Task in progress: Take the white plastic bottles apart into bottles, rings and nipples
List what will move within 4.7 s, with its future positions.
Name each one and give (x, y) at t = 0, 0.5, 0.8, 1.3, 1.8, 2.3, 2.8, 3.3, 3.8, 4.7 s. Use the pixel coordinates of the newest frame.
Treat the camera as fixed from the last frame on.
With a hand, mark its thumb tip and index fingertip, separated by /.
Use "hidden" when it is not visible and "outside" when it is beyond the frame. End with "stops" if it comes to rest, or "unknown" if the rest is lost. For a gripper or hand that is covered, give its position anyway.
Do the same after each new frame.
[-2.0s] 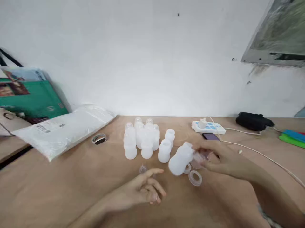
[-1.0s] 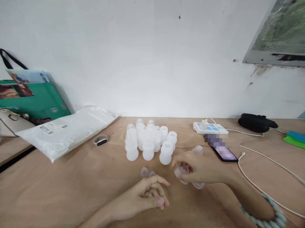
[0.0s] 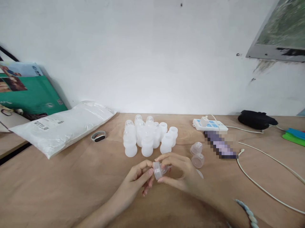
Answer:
clear screw ring: (157, 170) (155, 182) (159, 188) (194, 148) (191, 159) (190, 163) stops
clear bottle nipple: (164, 170) (162, 181) (164, 185) (153, 177) (155, 171) (160, 180) (165, 172) (170, 161) (169, 170) (169, 170)
clear bottle nipple: (143, 167) (143, 167) (143, 167) (143, 167) (143, 167) (143, 167) (144, 169) (156, 170) (158, 167) (158, 167)
clear bottle nipple: hidden hidden hidden hidden hidden hidden (152, 173) (162, 177) stops
left hand: (158, 169)/(157, 176) (161, 180)/(155, 188) (162, 183)/(156, 191) (153, 174)/(142, 181) (154, 167)/(151, 177) (157, 174)/(155, 185) (145, 175)/(147, 169) (151, 179)/(160, 166) (150, 175)/(158, 162) (148, 173)/(156, 164)
right hand: (158, 180)/(161, 173) (154, 195)/(154, 181) (160, 201)/(155, 184) (193, 153)/(191, 143) (193, 164)/(190, 159) (156, 190)/(158, 178) (166, 177)/(157, 165) (173, 163)/(167, 160) (175, 160)/(169, 158) (157, 129)/(154, 123)

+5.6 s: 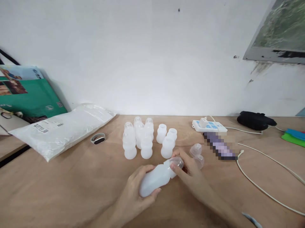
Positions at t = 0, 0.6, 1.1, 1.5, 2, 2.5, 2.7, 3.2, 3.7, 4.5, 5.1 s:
white plastic bottle: (154, 180) (151, 177) (152, 176) (156, 187) (155, 185) (154, 181) (154, 183) (149, 174) (185, 144) (157, 142) (157, 142)
clear dome cap: (177, 163) (208, 138) (204, 149) (200, 159) stops
clear screw ring: (170, 168) (165, 162) (166, 162) (173, 178) (173, 175) (171, 170) (171, 172) (180, 168) (201, 150) (176, 153) (155, 182)
clear bottle nipple: (176, 164) (171, 156) (171, 155) (180, 173) (179, 170) (176, 167) (177, 169) (187, 166) (208, 152) (178, 153) (160, 182)
left hand: (154, 189)/(154, 171) (150, 172)/(161, 174) (154, 176)/(158, 174) (159, 195)/(159, 187) (159, 185)/(159, 183) (158, 182)/(158, 182) (158, 183)/(159, 182) (147, 168)/(159, 171) (148, 176)/(158, 163) (153, 176)/(159, 168) (159, 179)/(161, 186)
right hand: (170, 162)/(173, 164) (202, 135)/(204, 137) (186, 149)/(189, 151) (166, 173)/(172, 175) (170, 168)/(169, 170) (170, 179)/(163, 163) (170, 173)/(166, 165) (178, 174)/(172, 158) (199, 152)/(196, 146) (173, 155)/(173, 139) (157, 193)/(157, 187)

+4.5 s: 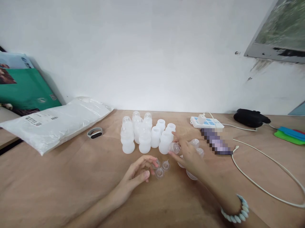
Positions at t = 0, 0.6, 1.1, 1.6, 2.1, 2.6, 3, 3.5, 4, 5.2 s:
clear screw ring: (174, 148) (153, 176) (165, 166) (187, 157) (182, 167) stops
clear bottle nipple: (176, 148) (158, 175) (154, 180) (157, 174) (154, 172) stops
white plastic bottle: (148, 124) (148, 124) (148, 124) (148, 124) (148, 124) (147, 124) (161, 104) (150, 170) (146, 174) (148, 171)
clear dome cap: (148, 116) (148, 116) (148, 116) (148, 116) (148, 116) (148, 116) (180, 97) (173, 156) (173, 160) hidden
clear screw ring: hidden hidden hidden hidden hidden hidden (173, 100) (165, 160) (164, 164) (165, 161)
clear bottle nipple: hidden hidden hidden hidden hidden hidden (179, 98) (172, 156) (171, 161) (171, 156)
left hand: (151, 170)/(157, 162) (157, 172)/(159, 179) (154, 173)/(149, 182) (155, 168)/(154, 178) (149, 170)/(148, 177) (145, 171)/(149, 174) (145, 168)/(149, 170) (153, 180)/(148, 163) (149, 173)/(150, 174) (147, 177)/(146, 163)
right hand: (171, 150)/(171, 134) (155, 186)/(155, 180) (166, 174)/(164, 157) (186, 158)/(181, 154) (178, 170)/(176, 162) (148, 119)/(148, 114) (174, 99)/(176, 95) (166, 158)/(169, 156) (170, 161)/(167, 159) (186, 138)/(184, 138)

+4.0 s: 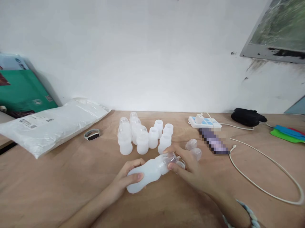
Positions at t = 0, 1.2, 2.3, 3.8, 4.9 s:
white plastic bottle: (143, 176) (146, 172) (146, 173) (177, 146) (159, 133)
clear screw ring: (162, 165) (162, 162) (163, 162) (193, 153) (173, 146)
clear bottle nipple: (168, 161) (168, 157) (169, 157) (200, 151) (176, 147)
left hand: (146, 174)/(147, 176) (144, 179)/(144, 164) (150, 173)/(148, 174) (135, 159)/(142, 151) (137, 160)/(143, 154)
right hand: (167, 162)/(165, 160) (183, 139)/(181, 139) (165, 174)/(159, 148) (191, 147)/(190, 147) (167, 148)/(165, 134)

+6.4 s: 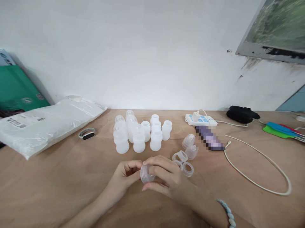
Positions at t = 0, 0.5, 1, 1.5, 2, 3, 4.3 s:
clear screw ring: (145, 174) (150, 168) (175, 145) (171, 155) hidden hidden hidden
clear bottle nipple: (151, 174) (156, 165) (143, 162) (141, 168) (142, 166) stops
white plastic bottle: (139, 141) (139, 141) (139, 141) (139, 141) (138, 142) (136, 183) (146, 178)
clear dome cap: (138, 129) (138, 129) (138, 129) (138, 129) (138, 129) (167, 164) (191, 147)
clear screw ring: (138, 134) (138, 134) (138, 134) (138, 134) (138, 135) (159, 169) (161, 167)
left hand: (150, 172)/(147, 180) (148, 168)/(145, 180) (141, 158)/(139, 166) (136, 165)/(137, 169) (133, 158)/(134, 161) (135, 201)/(145, 195) (146, 191)/(150, 182)
right hand: (142, 191)/(143, 179) (145, 181)/(152, 160) (170, 148)/(168, 142) (166, 148)/(166, 149) (140, 134)/(132, 129) (161, 157)/(159, 163) (154, 166)/(161, 170)

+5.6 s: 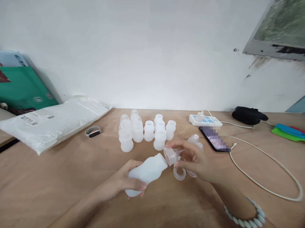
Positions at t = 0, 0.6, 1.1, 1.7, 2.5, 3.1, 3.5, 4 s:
white plastic bottle: (146, 174) (162, 153) (176, 138) (171, 136) stops
clear screw ring: (170, 155) (184, 155) (185, 143) (171, 146) (149, 173) (150, 180) (159, 176) (183, 157)
clear bottle nipple: (177, 153) (191, 154) (191, 144) (178, 147) (154, 174) (156, 181) (153, 181) (148, 157)
left hand: (147, 188)/(151, 178) (144, 163)/(150, 148) (136, 152)/(144, 149) (146, 160)/(149, 159) (156, 175)/(153, 182) (159, 179)/(150, 188) (156, 177)/(152, 187) (146, 157)/(145, 165)
right hand: (173, 164)/(168, 148) (185, 156)/(179, 146) (183, 145)/(181, 139) (171, 151)/(175, 143) (156, 180)/(152, 180) (155, 188)/(148, 177) (159, 189)/(155, 168) (177, 160)/(184, 159)

